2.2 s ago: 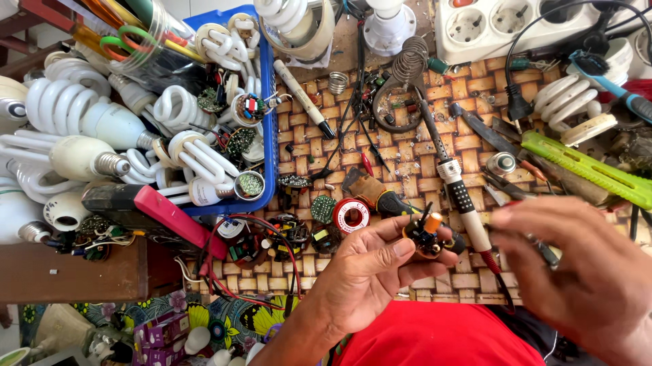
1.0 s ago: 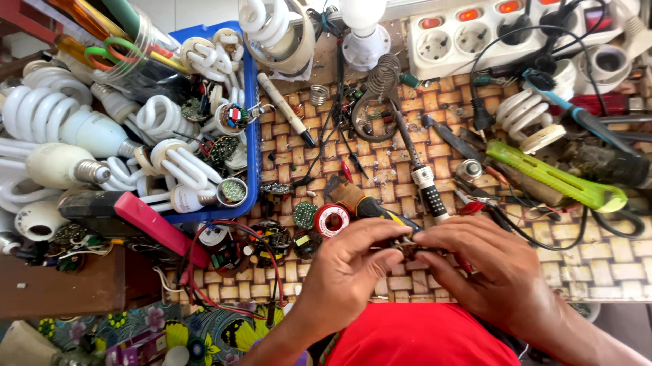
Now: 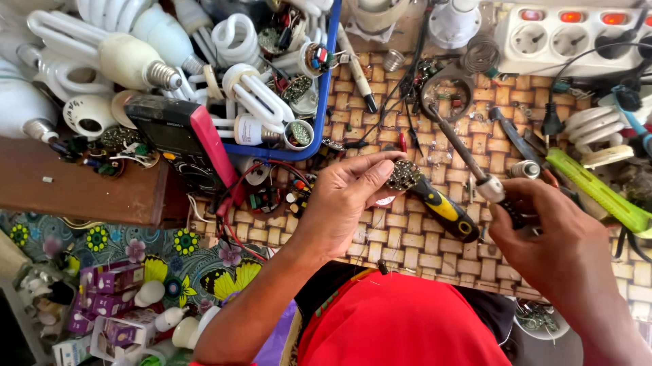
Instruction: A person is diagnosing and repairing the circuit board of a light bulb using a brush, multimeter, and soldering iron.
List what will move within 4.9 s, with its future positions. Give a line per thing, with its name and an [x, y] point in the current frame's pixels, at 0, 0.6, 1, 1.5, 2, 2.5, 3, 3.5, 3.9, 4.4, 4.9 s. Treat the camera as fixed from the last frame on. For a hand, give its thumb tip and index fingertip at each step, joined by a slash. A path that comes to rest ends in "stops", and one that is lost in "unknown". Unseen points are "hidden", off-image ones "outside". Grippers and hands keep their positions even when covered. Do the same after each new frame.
small round bulb circuit board with orange capacitor: [403, 175] [394, 183] [388, 181] [383, 203] [379, 204] [375, 205] [374, 209] [376, 215] [378, 218] [380, 211] [385, 202]
soldering iron with white and black handle: [491, 189] [507, 218] [513, 220] [518, 229] [517, 232] [515, 231] [514, 231] [507, 225] [500, 221] [499, 225] [492, 239]
left hand: [390, 166]/[405, 156] [382, 181]/[393, 166] [380, 188]/[391, 169] [373, 189]/[390, 183] [372, 189]/[387, 188] [370, 188]/[383, 190] [368, 190]/[383, 192] [376, 202]/[386, 197] [375, 207]/[385, 199] [376, 208]/[381, 193] [376, 204]/[377, 182]
right hand: [499, 215]/[502, 190] [498, 236]/[526, 205] [508, 236]/[527, 207] [508, 251]/[531, 212] [506, 253]/[531, 214] [507, 253]/[529, 213] [503, 251]/[526, 213] [507, 256]/[522, 208] [497, 246]/[514, 210] [495, 252]/[512, 214] [473, 258]/[509, 233]

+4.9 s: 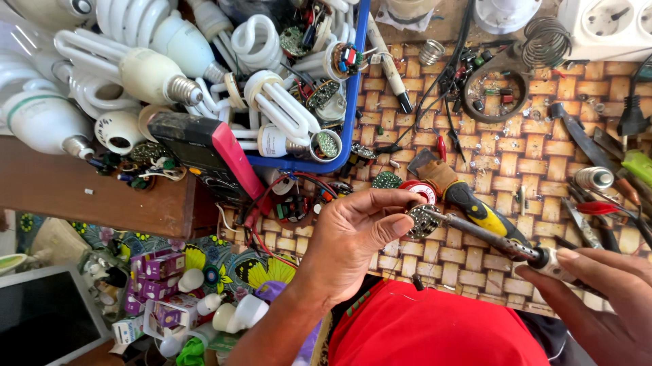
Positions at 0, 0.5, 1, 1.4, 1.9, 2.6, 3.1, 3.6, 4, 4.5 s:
small round bulb circuit board with orange capacitor: [423, 221] [427, 223] [428, 220] [427, 219] [428, 221] [432, 220] [433, 222] [435, 222] [439, 224] [439, 226]
soldering iron with white and black handle: [550, 261] [548, 266] [544, 266] [535, 267] [534, 268] [537, 268] [538, 270] [541, 270] stops
left hand: [412, 224]/[412, 197] [412, 224]/[419, 198] [418, 232]/[417, 196] [420, 233]/[415, 196] [418, 235]/[413, 198] [420, 233]/[416, 197] [421, 237]/[414, 199] [423, 237]/[411, 206] [425, 240]/[411, 210] [428, 240]/[415, 210]
right hand: [524, 278]/[572, 254] [520, 290]/[577, 253] [518, 296]/[561, 255] [506, 287]/[552, 255] [504, 281]/[552, 251] [510, 274]/[561, 253] [511, 278]/[565, 254] [512, 278]/[569, 259] [512, 278]/[568, 261] [512, 288]/[569, 268]

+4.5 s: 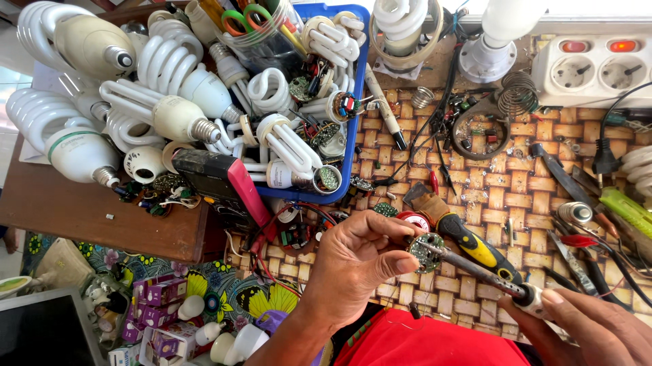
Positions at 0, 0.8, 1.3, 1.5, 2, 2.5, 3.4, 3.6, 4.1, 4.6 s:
small round bulb circuit board with orange capacitor: [426, 252] [427, 253] [427, 250] [427, 251] [426, 245] [418, 245] [409, 257] [409, 259] [412, 269] [411, 269]
soldering iron with white and black handle: [531, 299] [534, 299] [532, 299] [531, 298] [540, 300] [556, 305] [578, 293] [575, 291] [559, 282] [553, 277]
left hand: [416, 265]/[404, 237] [416, 268]/[405, 240] [417, 269]/[402, 241] [418, 271]/[406, 239] [420, 264]/[419, 222] [410, 260]/[414, 224] [402, 260]/[417, 236] [403, 246]/[418, 237] [405, 267]/[416, 247] [403, 266]/[416, 248]
right hand: [502, 315]/[551, 295] [506, 313]/[556, 296] [504, 314]/[555, 293] [503, 316]/[556, 289] [510, 309]/[563, 291] [526, 318]/[582, 295] [562, 313]/[607, 285] [557, 309]/[603, 283] [542, 300]/[583, 269] [541, 297]/[575, 263]

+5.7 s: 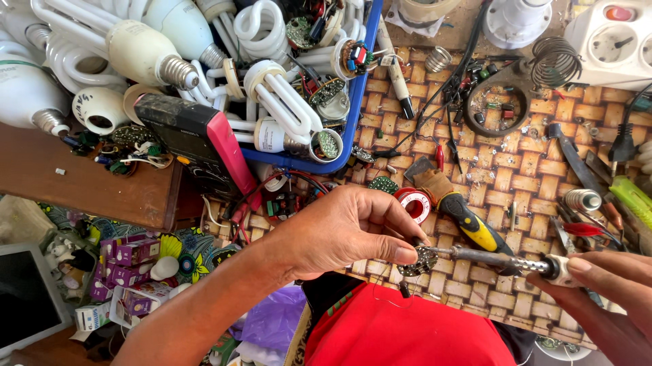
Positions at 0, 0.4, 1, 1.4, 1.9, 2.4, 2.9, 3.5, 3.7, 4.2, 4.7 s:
small round bulb circuit board with orange capacitor: [419, 260] [421, 264] [424, 262] [428, 251] [435, 247] [436, 238] [437, 231] [436, 226] [435, 223] [433, 219] [435, 217]
soldering iron with white and black handle: [557, 269] [560, 272] [565, 276] [560, 282] [540, 291] [526, 289] [519, 290] [518, 288] stops
left hand: [413, 259]/[419, 240] [415, 265]/[423, 243] [415, 261]/[423, 238] [422, 266]/[425, 235] [424, 267]/[419, 230] [425, 258]/[414, 221] [427, 252]/[415, 216] [427, 247]/[414, 213] [426, 246]/[410, 214] [425, 245]/[405, 217] [428, 248]/[405, 218]
right hand: [538, 285]/[586, 258] [541, 291]/[589, 256] [539, 284]/[582, 288] [537, 295]/[575, 283] [513, 310]/[564, 276] [497, 303]/[547, 281] [495, 297]/[540, 279] [500, 316]/[529, 280] [498, 309]/[529, 281] [495, 300]/[524, 278] [492, 305]/[529, 279]

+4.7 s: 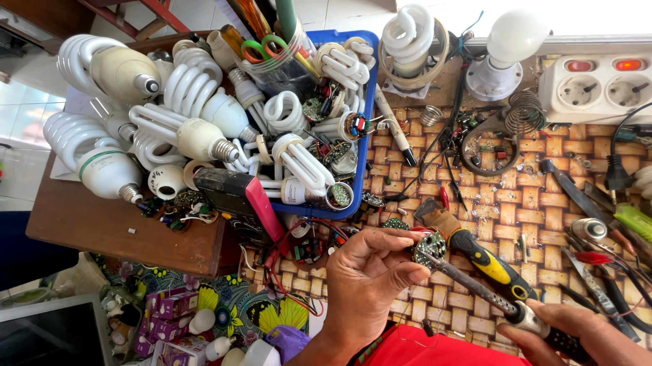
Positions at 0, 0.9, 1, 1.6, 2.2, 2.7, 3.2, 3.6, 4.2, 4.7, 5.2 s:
small round bulb circuit board with orange capacitor: [429, 249] [431, 248] [445, 260] [476, 276] [465, 291] [423, 284] [410, 281] [403, 281] stops
soldering iron with white and black handle: [525, 316] [554, 313] [584, 302] [531, 288] [525, 305] [573, 303] [574, 324] [564, 322] [560, 318] [559, 317] [551, 314]
left hand: [425, 276]/[403, 252] [429, 272]/[414, 243] [444, 287]/[425, 247] [469, 295]/[467, 280] [479, 317]/[445, 293] [447, 294]/[430, 266] [421, 288]/[420, 257] [416, 292]/[409, 255] [413, 299]/[408, 266] stops
right hand: [508, 336]/[537, 306] [536, 324]/[556, 299] [521, 303]/[553, 287] [487, 294]/[498, 288] [497, 318]/[483, 301] [561, 317]/[565, 264] [556, 339]/[569, 289] [545, 335]/[553, 287] [540, 323]/[550, 287] [539, 322]/[550, 286] [533, 321]/[542, 286]

